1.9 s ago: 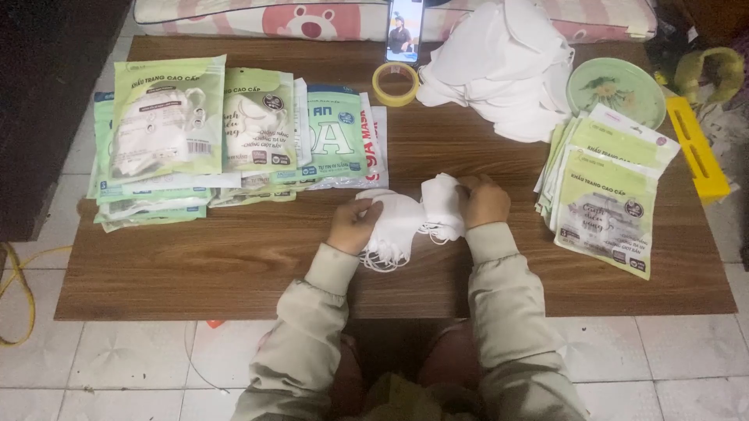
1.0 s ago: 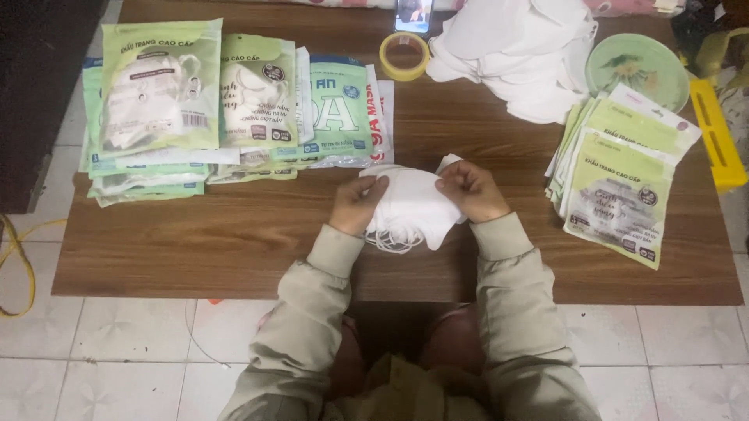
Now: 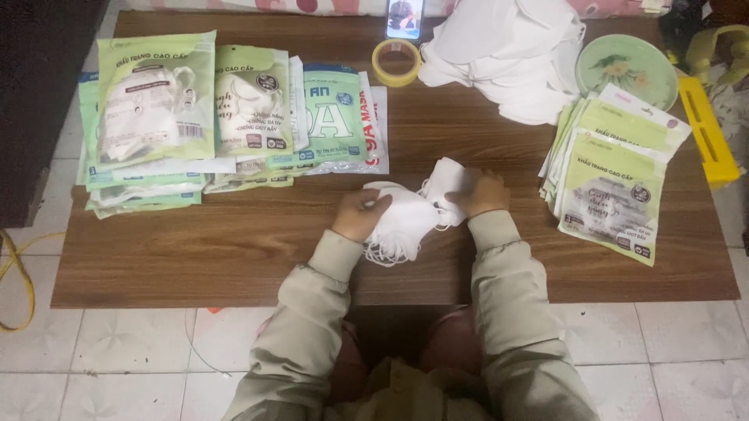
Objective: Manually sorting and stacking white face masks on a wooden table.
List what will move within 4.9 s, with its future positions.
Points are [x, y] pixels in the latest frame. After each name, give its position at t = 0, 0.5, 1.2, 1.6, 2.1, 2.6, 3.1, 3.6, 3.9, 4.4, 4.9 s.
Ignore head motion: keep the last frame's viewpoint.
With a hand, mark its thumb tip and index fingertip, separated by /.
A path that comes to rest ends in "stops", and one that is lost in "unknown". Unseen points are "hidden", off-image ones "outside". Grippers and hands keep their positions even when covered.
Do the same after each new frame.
stack of white face masks: [398, 219] [397, 215] [392, 201] [393, 202] [388, 203] [391, 215] [393, 210] [384, 197] [386, 195] [383, 200] [389, 216]
white face mask: [446, 185] [446, 188] [453, 187] [451, 188] [459, 189] [409, 211] [403, 207] hidden hidden hidden hidden
white face mask: hidden hidden hidden hidden hidden hidden hidden [447, 185] [446, 187] [451, 183] [407, 215]
left hand: [386, 196]/[383, 199] [386, 191]/[383, 188] [360, 174]/[365, 169] [360, 175]/[365, 170] [361, 175]/[367, 171] [384, 187]/[388, 183] [378, 182]/[383, 179] [363, 187]/[372, 168] [362, 185]/[369, 164] [369, 185]/[370, 167] [390, 190]/[387, 188]
right hand: [445, 194]/[475, 172] [452, 196]/[469, 171] [450, 196]/[474, 164] [459, 193]/[475, 164] [473, 177]/[475, 171] [416, 200]/[422, 193] [405, 203]/[416, 178] [461, 181]/[469, 171] [452, 195]/[471, 170] [468, 173]/[475, 167] [412, 197]/[415, 192]

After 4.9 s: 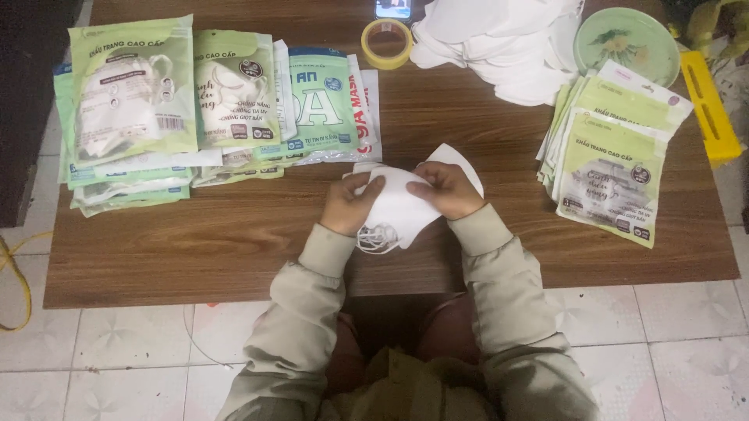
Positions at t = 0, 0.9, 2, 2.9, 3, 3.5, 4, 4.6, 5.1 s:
stack of white face masks: [384, 206] [381, 192] [387, 207] [382, 191] [383, 190] [386, 197] [397, 202] [388, 175] [350, 155]
white face mask: [456, 166] [443, 177] [406, 205] hidden hidden hidden hidden hidden hidden
white face mask: hidden hidden [454, 163] [443, 176] [444, 175] [460, 157] [416, 196] hidden hidden
left hand: [384, 179]/[381, 176] [353, 167]/[362, 169] [375, 179]/[380, 179] [354, 165]/[361, 165] [356, 165]/[360, 166] [367, 173]/[366, 168] [394, 181]/[387, 182] [366, 164]/[364, 161] [309, 148]/[338, 138]
right hand: [407, 186]/[410, 181] [452, 179]/[469, 158] [415, 180]/[417, 176] [451, 179]/[465, 163] [454, 179]/[462, 167] [477, 151]/[485, 145] [424, 180]/[422, 176] [432, 226]/[441, 208] outside/[445, 418]

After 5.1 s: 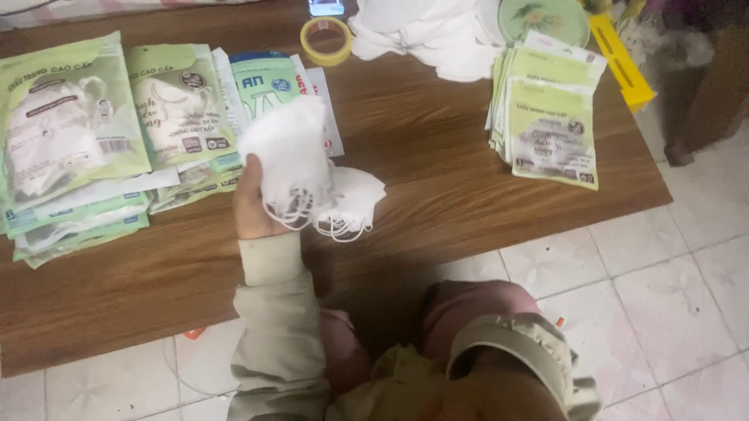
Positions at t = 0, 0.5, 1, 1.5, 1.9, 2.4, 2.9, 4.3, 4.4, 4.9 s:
stack of white face masks: [287, 152] [228, 149] [317, 165] [345, 187] [351, 187] [351, 193] [351, 195] [364, 206] [357, 205] [343, 188]
small stack of white face masks: [351, 199] [334, 194] [391, 176] [411, 158] [383, 159] stops
white face mask: hidden hidden hidden hidden [418, 151] [364, 184] [360, 187] hidden hidden hidden
left hand: [241, 150]/[271, 137] [198, 158]/[219, 135] [275, 154]/[278, 154] [319, 174]/[317, 171] [325, 172]/[322, 172] [328, 169]/[337, 168] [328, 168]/[339, 168] [350, 181]/[348, 177] [342, 174]/[344, 175] [312, 166]/[313, 158]
right hand: [428, 378]/[422, 375] [343, 188]/[349, 162] [390, 182]/[409, 146] [409, 167]/[418, 135] [432, 134]/[432, 125] [370, 165]/[375, 156] [358, 172]/[359, 147] [421, 161]/[437, 132] [421, 163]/[438, 133] [431, 151]/[440, 144]

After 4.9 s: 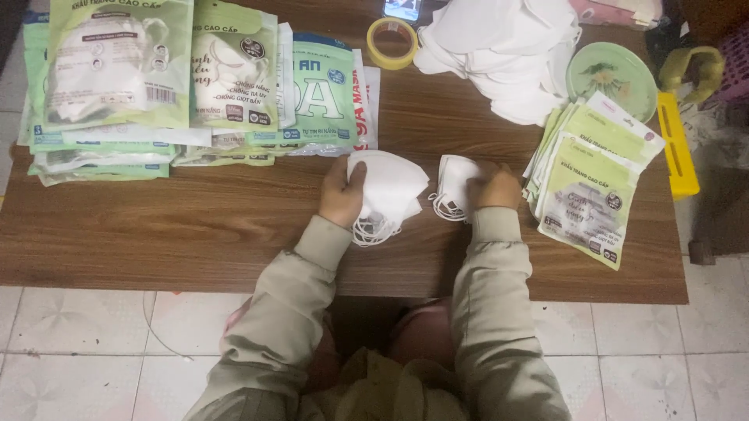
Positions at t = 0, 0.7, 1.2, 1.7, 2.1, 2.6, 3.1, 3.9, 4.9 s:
stack of white face masks: [386, 192] [379, 205] [389, 200] [388, 200] [385, 203] [384, 208] [384, 209] [391, 207] [384, 204]
white face mask: [459, 180] [418, 202] hidden hidden hidden hidden hidden hidden hidden
white face mask: hidden hidden hidden [456, 182] [454, 181] [397, 206] [396, 208] hidden hidden
white face mask: hidden hidden hidden hidden hidden hidden hidden [452, 177] [400, 203]
left hand: [364, 163]/[365, 155] [376, 166]/[387, 164] [372, 171]/[380, 164] [369, 171]/[379, 163] [370, 168]/[373, 164] [373, 164]/[384, 169] [379, 170]/[387, 173] [382, 176]/[385, 175] [374, 167]/[384, 174]
right hand: [472, 178]/[482, 174] [430, 179]/[434, 168] [459, 172]/[458, 162] [461, 189]/[476, 170] [472, 165]/[478, 158] [401, 186]/[409, 180] [399, 186]/[405, 181] [462, 184]/[476, 168] [408, 184]/[413, 177]

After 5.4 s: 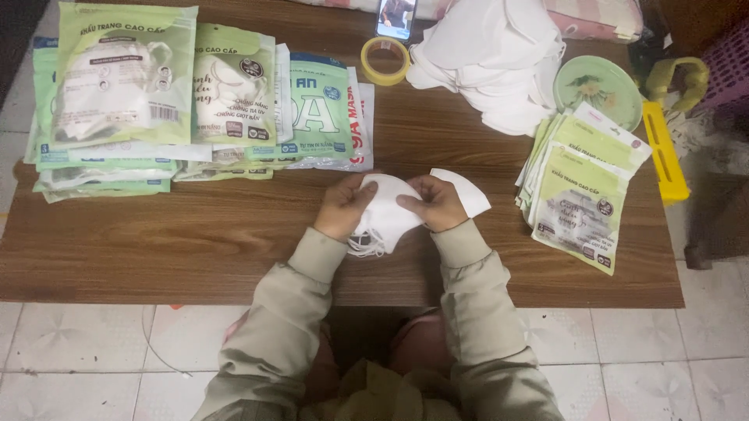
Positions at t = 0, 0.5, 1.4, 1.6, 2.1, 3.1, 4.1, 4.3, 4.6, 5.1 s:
stack of white face masks: [382, 213] [387, 206] [383, 209] [383, 209] [382, 203] [379, 200] [364, 200] [367, 207] [356, 187] [352, 182]
white face mask: hidden hidden [449, 192] [451, 193] [455, 173] hidden hidden hidden hidden hidden
white face mask: hidden hidden hidden hidden hidden [453, 183] [405, 191] [378, 208] hidden hidden
left hand: [374, 183]/[377, 176] [373, 194]/[375, 159] [370, 189]/[375, 174] [365, 190]/[375, 177] [370, 196]/[362, 156] [354, 182]/[365, 168] [361, 175]/[360, 173] [370, 178]/[367, 178] [334, 167]/[337, 162] [323, 164]/[328, 161]
right hand: [397, 201]/[406, 187] [455, 197]/[471, 174] [457, 198]/[467, 185] [458, 201]/[474, 186] [467, 169]/[477, 164] [458, 186]/[475, 174] [412, 195]/[421, 166] [378, 217]/[383, 180] [402, 192]/[411, 177] [387, 219]/[386, 194]

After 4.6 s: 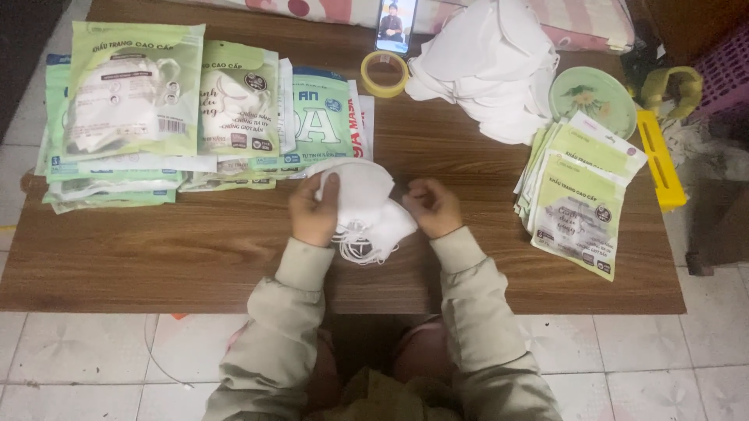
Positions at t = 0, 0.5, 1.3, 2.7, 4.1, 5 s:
stack of white face masks: [357, 196] [353, 192] [372, 210] [377, 215] [363, 210] [371, 205]
small stack of white face masks: [384, 232] [389, 225] [455, 209] [467, 207] stops
white face mask: hidden hidden hidden [460, 202] [405, 209] hidden
left hand: [335, 177]/[338, 173] [325, 174]/[329, 171] [349, 185]/[352, 186] [355, 190]/[359, 191] stops
right hand: [403, 201]/[411, 186] [388, 228]/[387, 204] [460, 211]/[474, 187] [465, 207]/[483, 191] [418, 194]/[427, 187] [455, 201]/[476, 181]

